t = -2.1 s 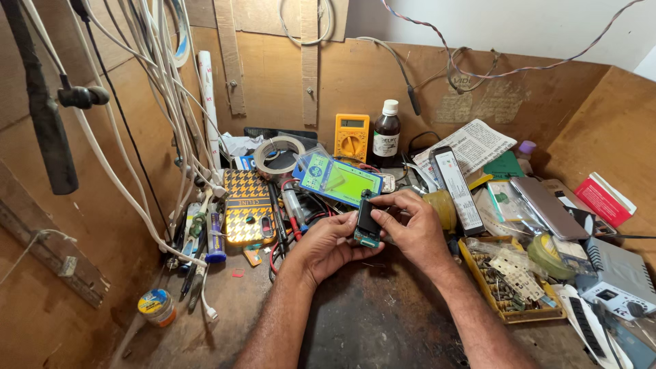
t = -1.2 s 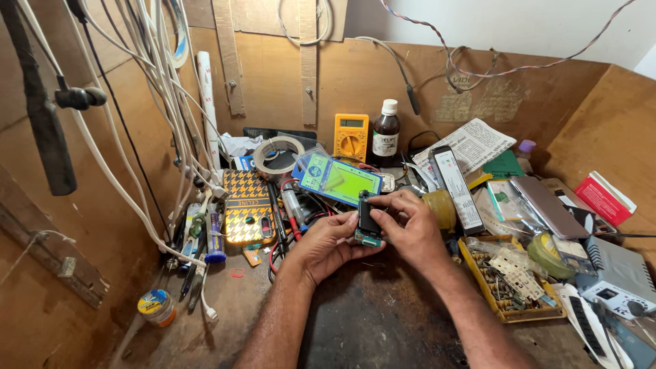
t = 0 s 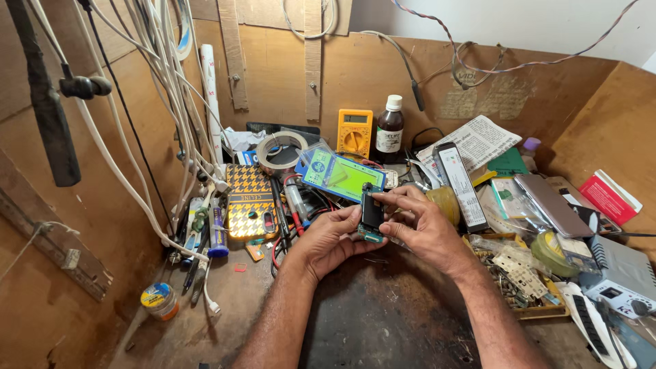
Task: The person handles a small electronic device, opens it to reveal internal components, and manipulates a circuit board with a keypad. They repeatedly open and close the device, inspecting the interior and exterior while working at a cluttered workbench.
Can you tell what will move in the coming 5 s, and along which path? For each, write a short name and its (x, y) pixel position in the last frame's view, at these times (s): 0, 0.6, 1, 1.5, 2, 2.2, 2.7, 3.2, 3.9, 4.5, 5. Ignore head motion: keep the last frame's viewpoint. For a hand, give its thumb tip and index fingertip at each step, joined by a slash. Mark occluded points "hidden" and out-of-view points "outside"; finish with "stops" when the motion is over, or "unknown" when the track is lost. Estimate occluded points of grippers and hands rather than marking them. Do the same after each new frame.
right hand: (379, 231)/(371, 198) (380, 227)/(372, 197) (378, 225)/(373, 197) (378, 224)/(374, 198) (378, 223)/(375, 197) (376, 223)/(374, 196) (375, 222)/(373, 199) (380, 227)/(378, 200) (381, 229)/(379, 198) (378, 226)/(377, 197) (384, 218)/(390, 206)

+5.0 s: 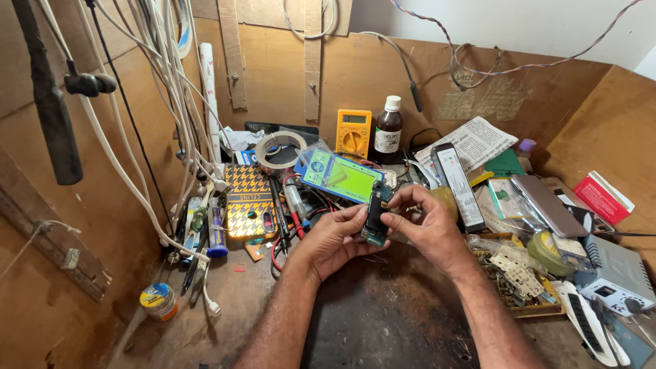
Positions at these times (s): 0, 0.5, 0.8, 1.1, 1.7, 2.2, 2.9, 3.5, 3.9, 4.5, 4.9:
black phone battery: (376, 215) (382, 214) (381, 215) (382, 217) (422, 183) (399, 186) (401, 184) (408, 189) (398, 195) (382, 212) (380, 213)
right hand: (384, 218)/(390, 207) (375, 234)/(387, 203) (373, 236)/(389, 205) (374, 239)/(391, 209) (434, 186)/(436, 177) (414, 201)/(410, 189) (414, 192)/(415, 182) (421, 194)/(413, 190) (414, 198)/(406, 191) (395, 205)/(392, 196) (394, 206)/(390, 197)

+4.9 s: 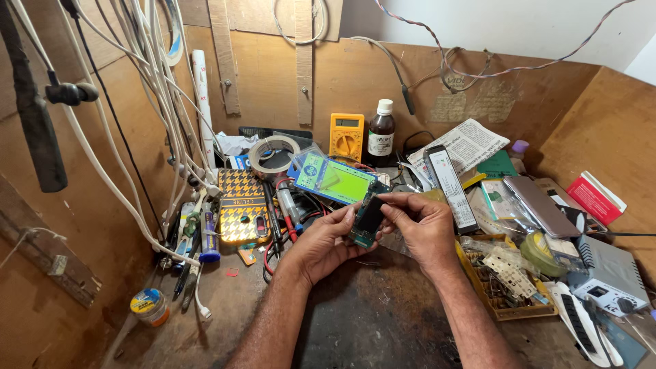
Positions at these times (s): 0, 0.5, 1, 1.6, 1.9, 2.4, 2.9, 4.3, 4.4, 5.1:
green phone circuit board with screen and keypad: (367, 217) (367, 217) (367, 219) (367, 221) (366, 220) (367, 221) (364, 220) (380, 198) (378, 200) (366, 207)
left hand: (351, 210)/(370, 204) (352, 209)/(371, 204) (353, 211)/(370, 207) (353, 211)/(370, 211) (353, 210)/(369, 211) (353, 209)/(369, 210) (352, 210)/(368, 208) (339, 188)/(347, 189) (339, 187)/(342, 178) (354, 201)/(364, 189)
right hand: (384, 208)/(380, 199) (383, 209)/(379, 199) (380, 210)/(377, 199) (377, 218)/(373, 202) (377, 218)/(373, 202) (377, 219)/(371, 202) (373, 223)/(367, 202) (401, 198)/(389, 195) (401, 199)/(388, 193) (393, 200)/(378, 201)

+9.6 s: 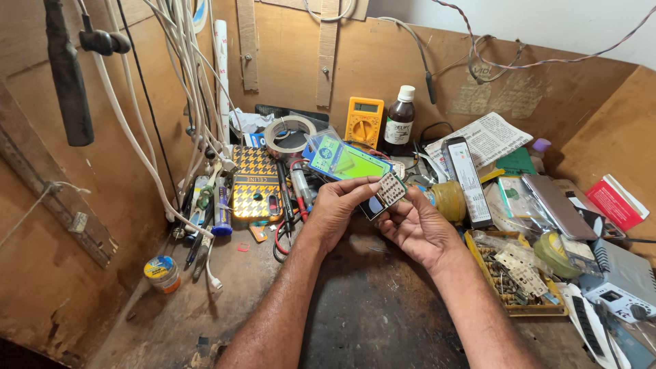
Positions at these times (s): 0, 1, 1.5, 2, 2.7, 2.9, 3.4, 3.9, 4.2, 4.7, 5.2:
green phone circuit board with screen and keypad: (383, 196) (426, 174) (415, 179) stops
left hand: (373, 187)/(381, 180) (371, 178)/(369, 165) (393, 206)/(381, 166) (392, 204)/(381, 170) (389, 205)/(384, 162) stops
right hand: (411, 189)/(390, 192) (458, 173)/(432, 172) (448, 176)/(418, 176) stops

